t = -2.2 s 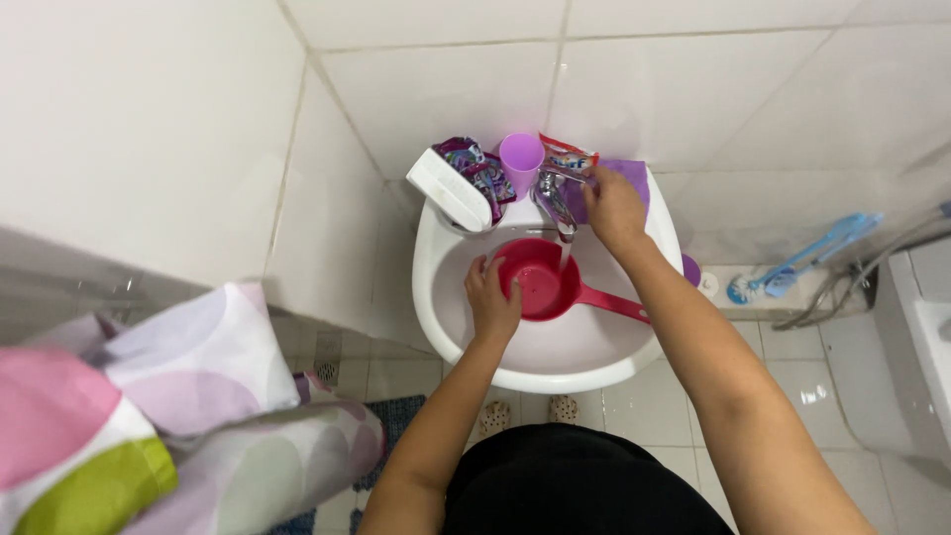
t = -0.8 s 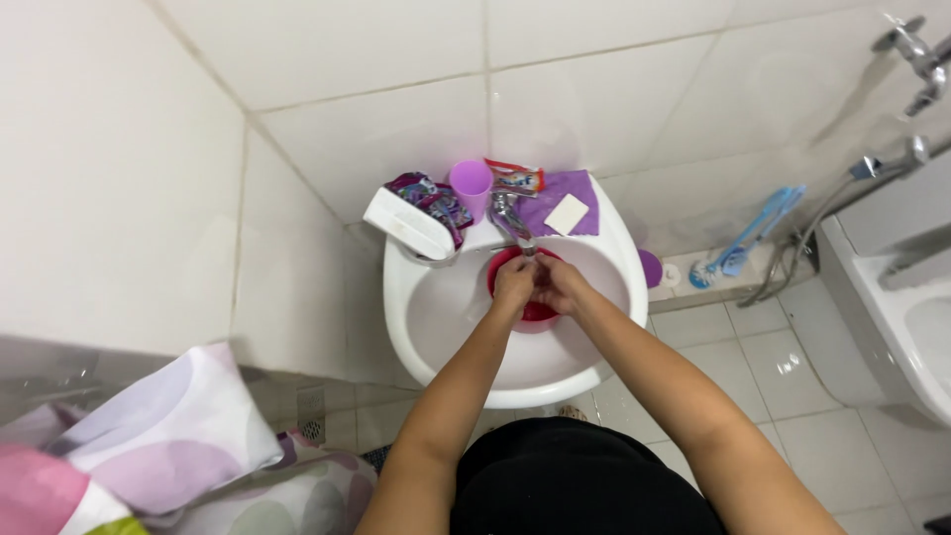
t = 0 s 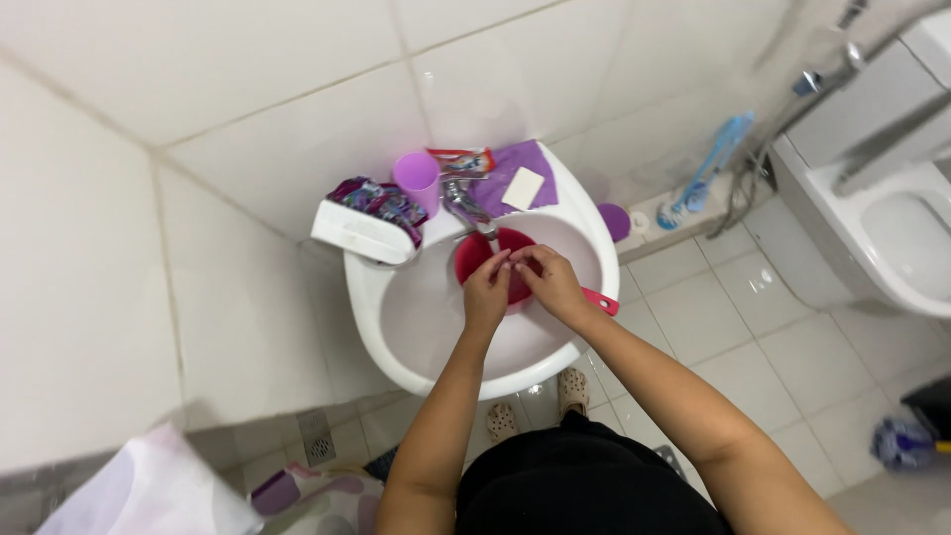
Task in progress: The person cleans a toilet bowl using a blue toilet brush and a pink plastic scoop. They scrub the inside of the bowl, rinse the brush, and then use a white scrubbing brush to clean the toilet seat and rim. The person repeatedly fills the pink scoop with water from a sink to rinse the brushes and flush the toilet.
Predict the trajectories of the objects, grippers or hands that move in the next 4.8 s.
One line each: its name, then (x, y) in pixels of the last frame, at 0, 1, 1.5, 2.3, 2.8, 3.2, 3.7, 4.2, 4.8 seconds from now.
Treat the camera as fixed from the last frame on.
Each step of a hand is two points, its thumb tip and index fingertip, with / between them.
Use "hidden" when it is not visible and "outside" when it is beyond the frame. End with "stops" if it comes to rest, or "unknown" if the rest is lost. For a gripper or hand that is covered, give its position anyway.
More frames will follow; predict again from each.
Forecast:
pink plastic water scoop: (499, 267) (499, 267) (499, 267) (466, 295) (461, 289) (451, 285) (454, 292) (459, 295) (452, 285)
white scrubbing brush: (363, 233) (368, 232) (422, 257) (401, 318) (400, 313) (398, 310) (402, 318) (407, 319) (402, 311)
left hand: (509, 266)/(509, 250) (376, 248)/(383, 235) (425, 269)/(403, 243) (432, 320)/(420, 310) (437, 303)/(420, 299) (433, 300)/(416, 299) (436, 303)/(420, 304) (438, 304)/(418, 301) (434, 298)/(414, 297)
right hand: (518, 266)/(516, 257) (493, 309)/(487, 301) (531, 298)/(523, 291) (505, 322)/(496, 316) (508, 323)/(499, 316) (503, 317)/(495, 313) (507, 321)/(499, 318) (507, 324)/(500, 321) (505, 311)/(497, 309)

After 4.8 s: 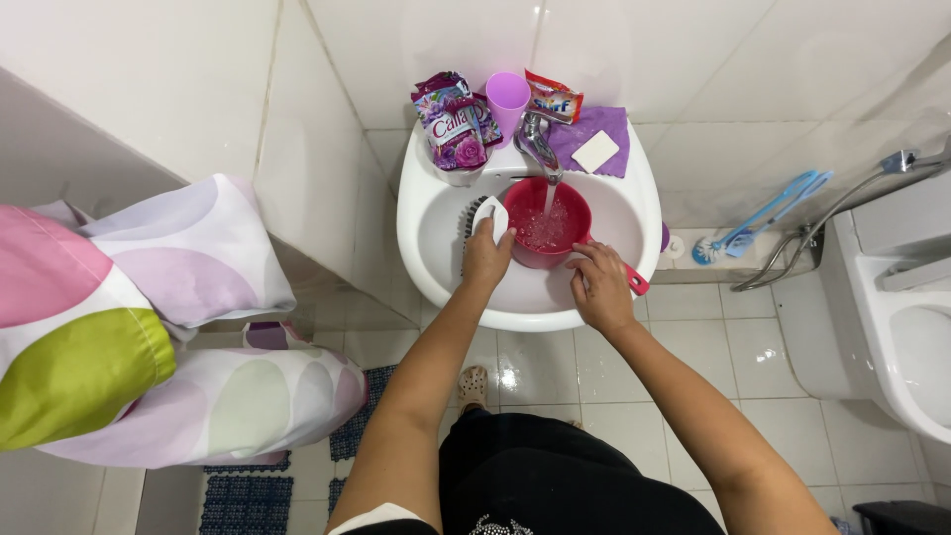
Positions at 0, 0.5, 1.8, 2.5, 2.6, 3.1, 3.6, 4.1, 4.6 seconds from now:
pink plastic water scoop: (547, 223) (536, 226) (548, 231) (548, 231) (548, 231) (542, 231) (532, 239) (591, 304) (796, 518)
white scrubbing brush: (486, 226) (487, 231) (499, 233) (500, 228) (499, 228) (481, 214) (472, 262) (456, 232) (624, 269)
chrome faucet lever: (539, 120) (539, 120) (555, 132) (508, 149) stops
left hand: (514, 230)/(495, 220) (517, 234)/(501, 227) (530, 244)/(513, 232) (530, 238)/(515, 228) (527, 236)/(514, 218) (502, 222)/(500, 201) (492, 228)/(490, 230) (465, 243)/(460, 219) (634, 297)/(640, 264)
right hand: (577, 273)/(571, 268) (578, 232)/(576, 226) (601, 173)/(608, 138) (590, 172)/(588, 154) (607, 193)/(622, 179) (564, 277)/(568, 269) (549, 284)/(567, 269) (576, 343)/(583, 334) (713, 515)/(738, 500)

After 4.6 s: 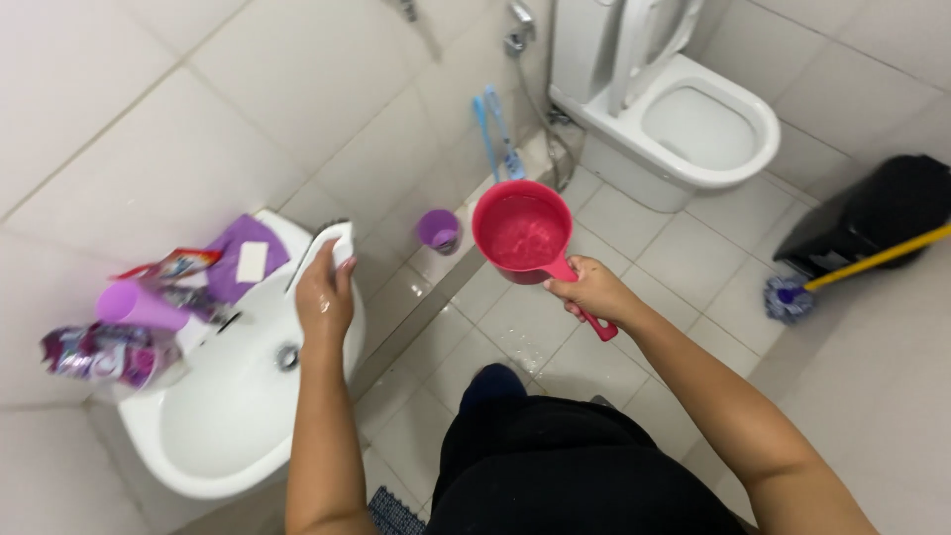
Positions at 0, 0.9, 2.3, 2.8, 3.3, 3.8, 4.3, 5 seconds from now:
pink plastic water scoop: (525, 233) outside outside outside outside outside outside outside
white scrubbing brush: (328, 256) (656, 56) outside outside outside outside outside (642, 5)
left hand: (354, 260)/(336, 243) (666, 41)/(659, 44) outside outside outside outside outside outside
right hand: (548, 286)/(566, 261) (783, 39)/(788, 46) outside outside outside outside outside outside

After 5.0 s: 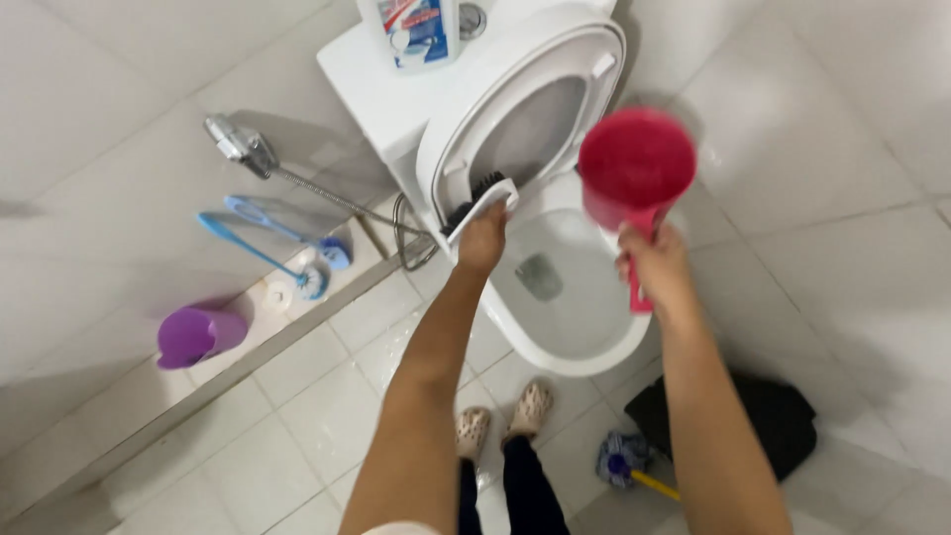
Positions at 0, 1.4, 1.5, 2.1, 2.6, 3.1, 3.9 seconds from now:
pink plastic water scoop: (637, 169) (635, 248) (639, 245) (647, 218) (639, 228) (561, 285) (614, 413)
white scrubbing brush: (480, 207) (522, 223) (555, 200) (566, 195) (529, 226) (485, 255) (552, 384)
left hand: (504, 208)/(502, 195) (541, 224)/(538, 215) (571, 199)/(569, 188) (587, 193)/(584, 184) (551, 226)/(550, 215) (505, 258)/(503, 244) (574, 388)/(575, 370)
right hand: (624, 227)/(628, 232) (632, 291)/(634, 296) (634, 292)/(636, 296) (635, 266)/(647, 260) (625, 271)/(633, 272) (556, 328)/(561, 333) (592, 458)/(598, 457)

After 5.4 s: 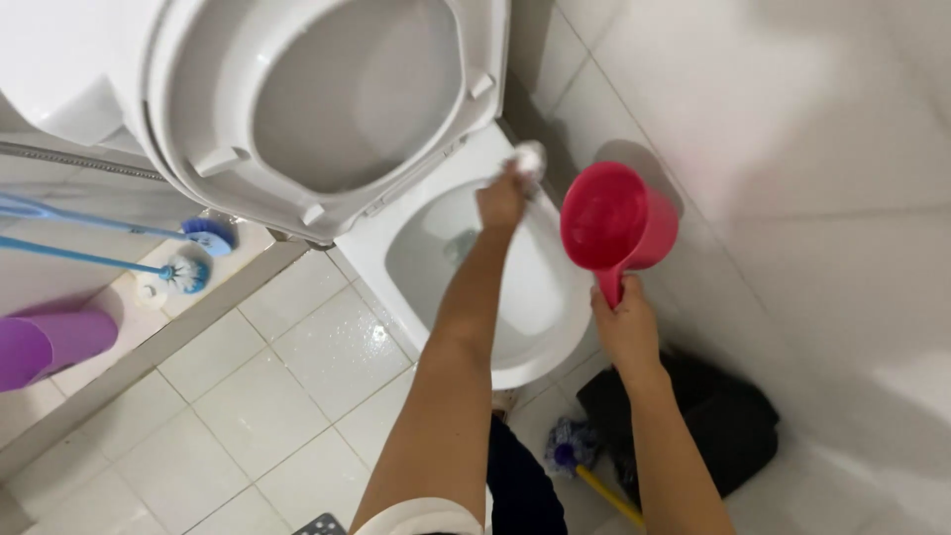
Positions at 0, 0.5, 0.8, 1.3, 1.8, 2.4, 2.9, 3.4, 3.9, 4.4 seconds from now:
pink plastic water scoop: (617, 221) (542, 153) (514, 207) (537, 349) (556, 415) (563, 323) (545, 304) (451, 448) outside outside
white scrubbing brush: (516, 169) (462, 166) (368, 255) (370, 328) (364, 364) (511, 303) (397, 273) (252, 420) outside hidden
left hand: (522, 175)/(516, 163) (490, 171)/(491, 151) (392, 251)/(381, 239) (406, 312)/(401, 289) (402, 349)/(393, 330) (517, 291)/(511, 272) (416, 274)/(415, 266) (312, 405)/(315, 377) outside outside
right hand: (597, 288)/(613, 285) (532, 242)/(548, 232) (513, 273)/(526, 269) (523, 407)/(534, 404) (535, 476)/(543, 474) (548, 426)/(561, 381) (533, 435)/(543, 379) outside/(471, 510) outside outside

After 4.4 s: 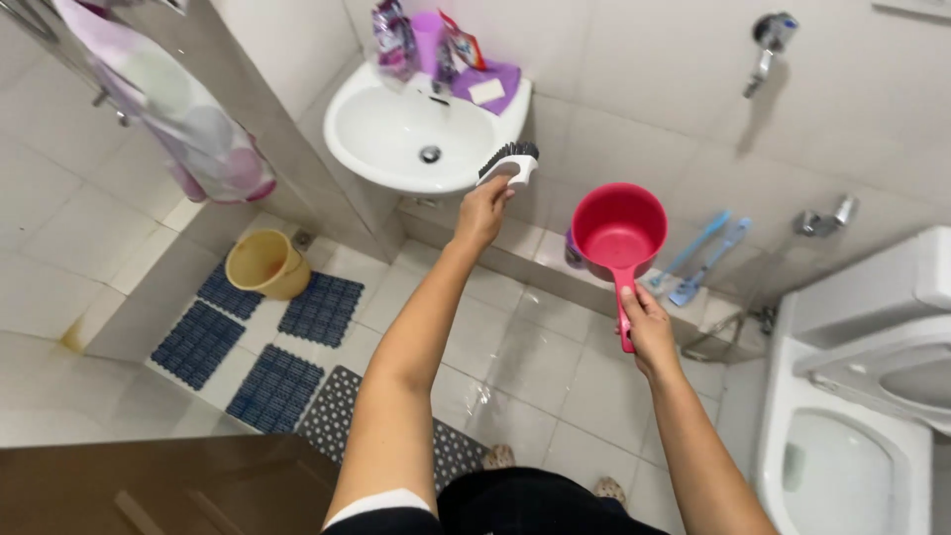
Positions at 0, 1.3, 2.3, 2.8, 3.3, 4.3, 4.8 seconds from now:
pink plastic water scoop: (618, 233) (508, 118) (479, 149) (467, 125) (484, 162) (484, 148) (470, 134)
white scrubbing brush: (508, 166) (475, 33) stops
chrome faucet lever: (444, 59) (444, 59) (466, 54) (485, 67) stops
left hand: (507, 191)/(512, 179) (488, 87)/(497, 81) (459, 140)/(456, 128) (454, 118)/(456, 111) (504, 148)/(504, 157) (455, 136)/(458, 122) (448, 120)/(454, 111)
right hand: (627, 289)/(620, 281) (526, 156)/(524, 162) (474, 74)/(487, 79) (510, 83)/(516, 83) (491, 147)/(478, 146) (480, 177)/(491, 172) (475, 181)/(481, 185)

